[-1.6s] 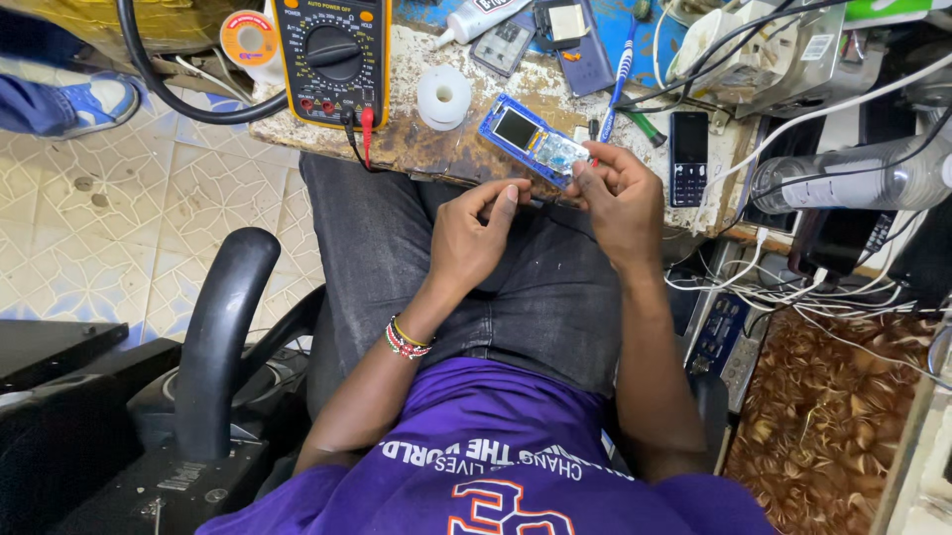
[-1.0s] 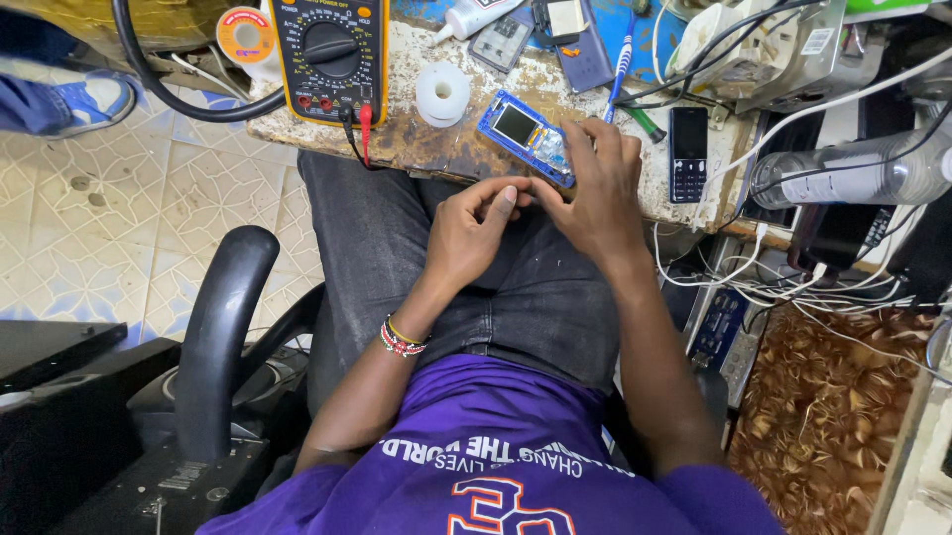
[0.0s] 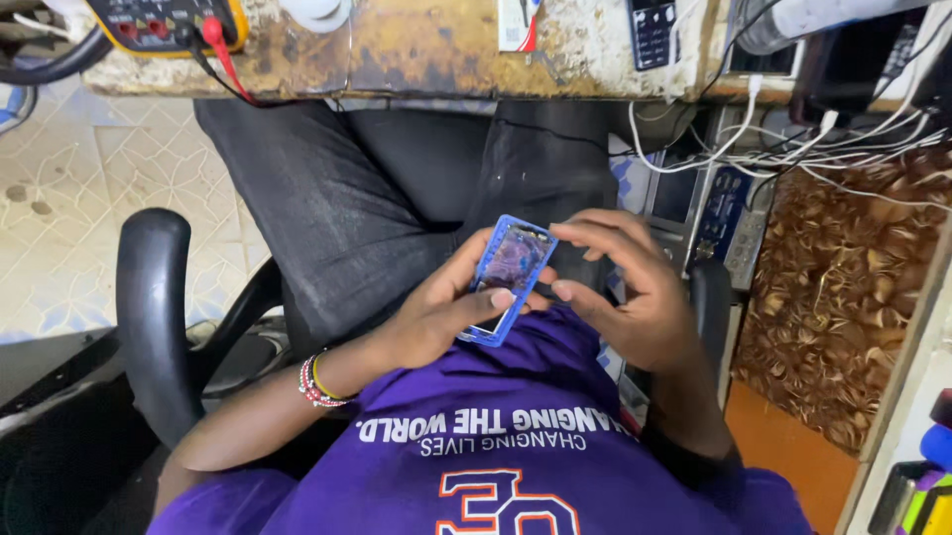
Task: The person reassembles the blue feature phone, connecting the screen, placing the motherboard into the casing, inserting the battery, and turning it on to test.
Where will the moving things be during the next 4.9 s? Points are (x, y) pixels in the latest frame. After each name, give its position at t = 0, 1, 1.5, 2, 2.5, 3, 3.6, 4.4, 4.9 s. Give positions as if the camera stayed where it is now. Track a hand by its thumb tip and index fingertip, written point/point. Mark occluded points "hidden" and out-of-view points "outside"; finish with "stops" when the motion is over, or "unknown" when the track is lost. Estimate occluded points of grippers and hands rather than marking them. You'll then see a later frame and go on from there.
blue feature phone: (507, 279) (494, 327) (494, 323) (494, 322) (499, 318) stops
left hand: (512, 306)/(536, 243) (501, 314)/(525, 285) (496, 299)/(527, 283) (496, 294)/(524, 281) (514, 309)/(530, 281) (522, 315)/(529, 287) (523, 317)/(529, 286) stops
right hand: (557, 299)/(559, 237) (532, 313)/(525, 294) (532, 308)/(515, 299) (529, 316)/(526, 302) (537, 306)/(546, 292) (534, 301)/(546, 289) (537, 294)/(540, 286) stops

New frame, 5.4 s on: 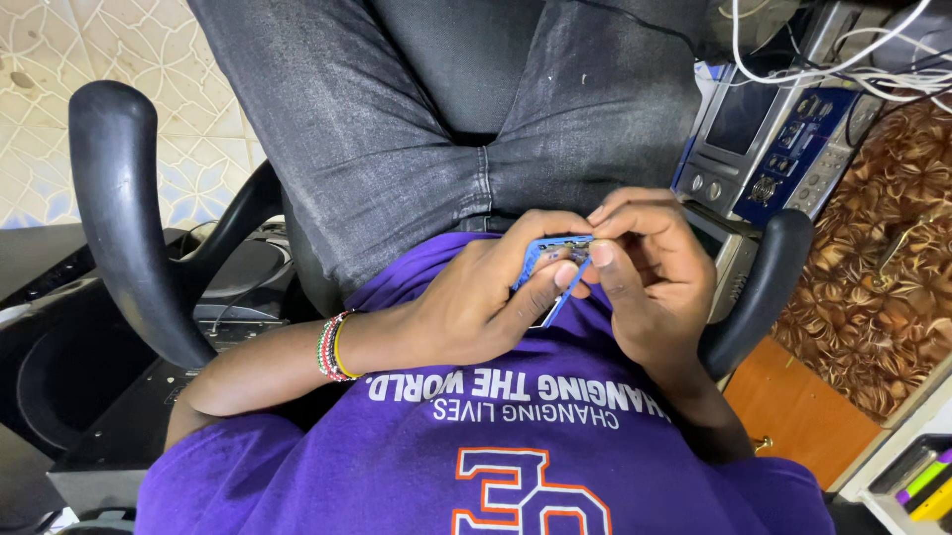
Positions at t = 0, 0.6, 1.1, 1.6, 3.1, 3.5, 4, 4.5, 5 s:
blue feature phone: (552, 275) (555, 275) (553, 273) (548, 263) (593, 181) (609, 182) (617, 187) stops
left hand: (568, 283)/(586, 239) (565, 268)/(600, 214) (561, 261)/(600, 200) (551, 261)/(588, 200) (545, 252)/(594, 183) (525, 312)/(587, 198) (520, 313)/(578, 194) (532, 302)/(585, 202) (534, 311)/(596, 212)
right hand: (603, 252)/(601, 243) (583, 272)/(587, 256) (580, 262)/(585, 253) (576, 263)/(577, 247) (548, 281)/(529, 265) (562, 290)/(551, 295) (562, 293)/(553, 274) (563, 296)/(553, 266) (562, 298)/(554, 283)

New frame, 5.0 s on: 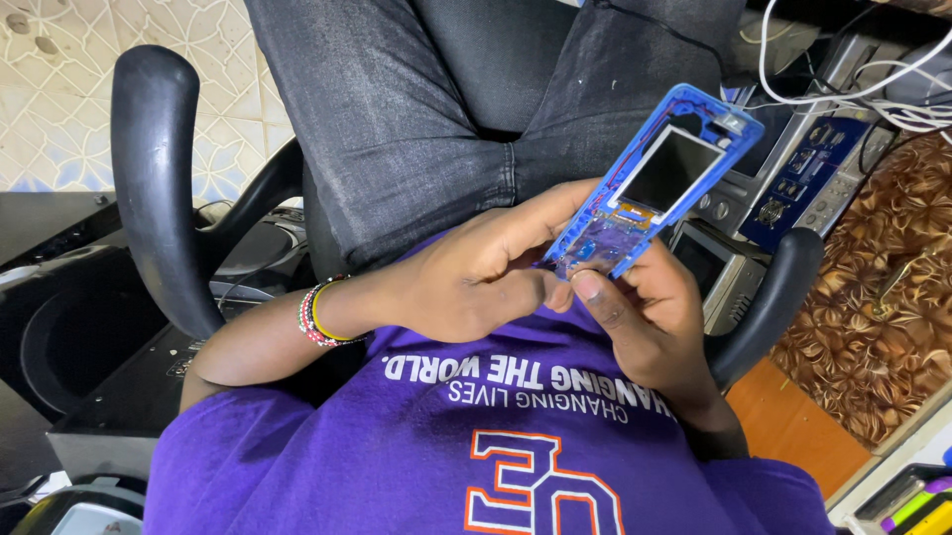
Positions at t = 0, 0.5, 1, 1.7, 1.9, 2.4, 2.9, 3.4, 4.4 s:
blue feature phone: (652, 184) (643, 191) (610, 205) (592, 210) (592, 213) (597, 218) (598, 219) (597, 221) (588, 196)
left hand: (560, 296)/(630, 204) (578, 299)/(630, 220) (589, 269)/(638, 199) (566, 278)/(620, 188) (552, 283)/(623, 186) (549, 287)/(629, 202) (608, 272)/(636, 218) (574, 273)/(630, 218) (558, 265)/(617, 176)
right hand: (587, 287)/(577, 274) (589, 293)/(573, 284) (591, 279)/(552, 279) (668, 245)/(660, 186) (671, 250)/(650, 184) (696, 255)/(656, 199) (698, 251)/(653, 208) (698, 256)/(654, 210) (679, 215)/(655, 186)

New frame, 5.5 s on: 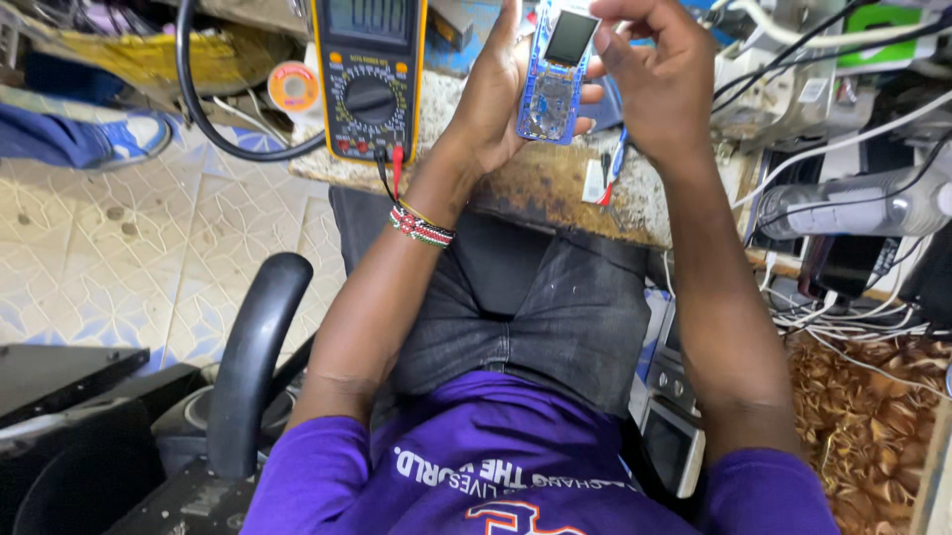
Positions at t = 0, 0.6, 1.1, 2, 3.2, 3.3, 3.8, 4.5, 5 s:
blue feature phone: (558, 74) (554, 81) (561, 271) (515, 265) (504, 262) (505, 269) (513, 288) (521, 297) (525, 290)
white and red phone battery: (597, 183) (597, 183) (597, 183) (601, 191) (625, 244) (613, 272) (521, 332) (514, 349) hidden
left hand: (509, 6)/(600, 41) (508, 20)/(594, 49) (564, 275)/(578, 246) (525, 265)/(526, 237) (531, 280)/(518, 215) (520, 277)/(532, 221) (509, 275)/(568, 276) (514, 297)/(561, 304) (536, 302)/(553, 235)
right hand: (599, 34)/(599, 20) (609, 43)/(588, 41) (622, 267)/(607, 261) (563, 231)/(584, 196) (647, 238)/(619, 222) (628, 270)/(610, 237) (545, 324)/(553, 291) (538, 340)/(544, 315) (524, 365)/(542, 305)

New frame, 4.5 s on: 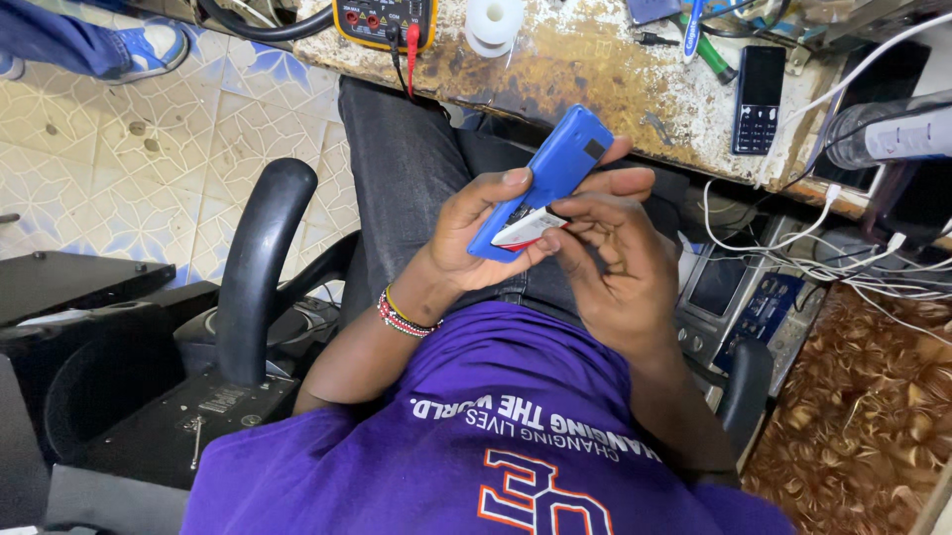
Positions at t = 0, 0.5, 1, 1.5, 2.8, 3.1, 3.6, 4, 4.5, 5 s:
blue feature phone: (541, 181) (547, 179) (563, 175) (603, 192) (591, 211) (542, 157) (565, 154) (595, 191) stops
black charging cable: hidden hidden hidden hidden (691, 198) (645, 180) (636, 227) (625, 267) (632, 270) (633, 268)
left hand: (533, 181)/(587, 191) (558, 190)/(585, 122) (547, 169)/(549, 108) (483, 141)/(615, 176) (596, 253)/(614, 222) (556, 210)/(564, 156) (588, 207)/(593, 140) (606, 248)/(631, 203) (609, 247)/(630, 202) (613, 245)/(624, 197)
right hand: (557, 241)/(566, 211) (539, 261)/(565, 197) (561, 233)/(549, 213) (606, 260)/(591, 232) (612, 274)/(591, 271) (628, 208)/(634, 192) (636, 248)/(643, 238) (615, 278)/(629, 272) stops

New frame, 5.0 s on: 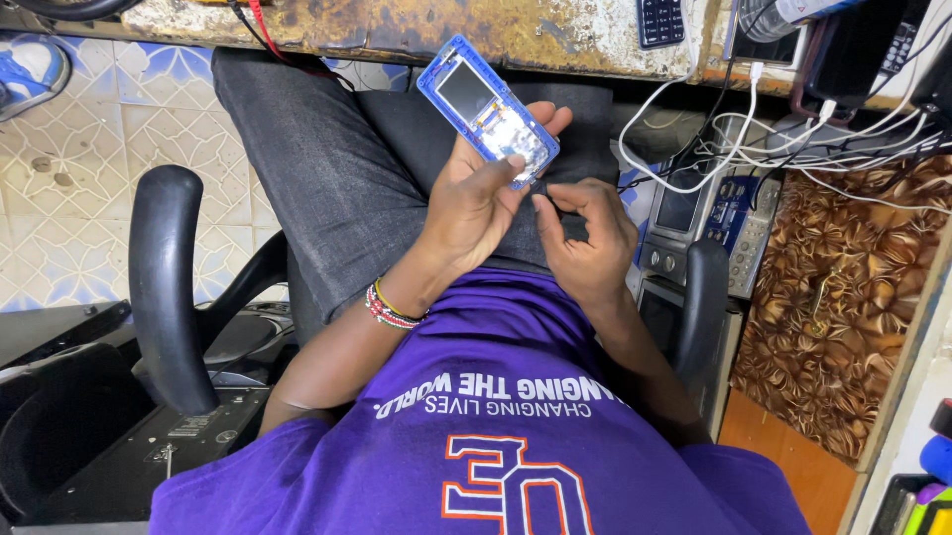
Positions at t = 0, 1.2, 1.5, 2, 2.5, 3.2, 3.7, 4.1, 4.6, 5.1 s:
blue feature phone: (488, 111) (586, 155) stops
black charging cable: (540, 189) (582, 241) stops
left hand: (525, 171)/(528, 117) (587, 215)/(610, 155) (594, 209)/(609, 173) (588, 196)/(609, 185) (583, 198)/(603, 187) (584, 197)/(602, 187) (582, 200)/(599, 188) (586, 195)/(603, 190) stops
right hand: (541, 205)/(556, 201) (579, 211)/(559, 217) (575, 214)/(557, 227) (570, 213)/(564, 234) (568, 214)/(563, 235) (563, 216)/(548, 225) stops

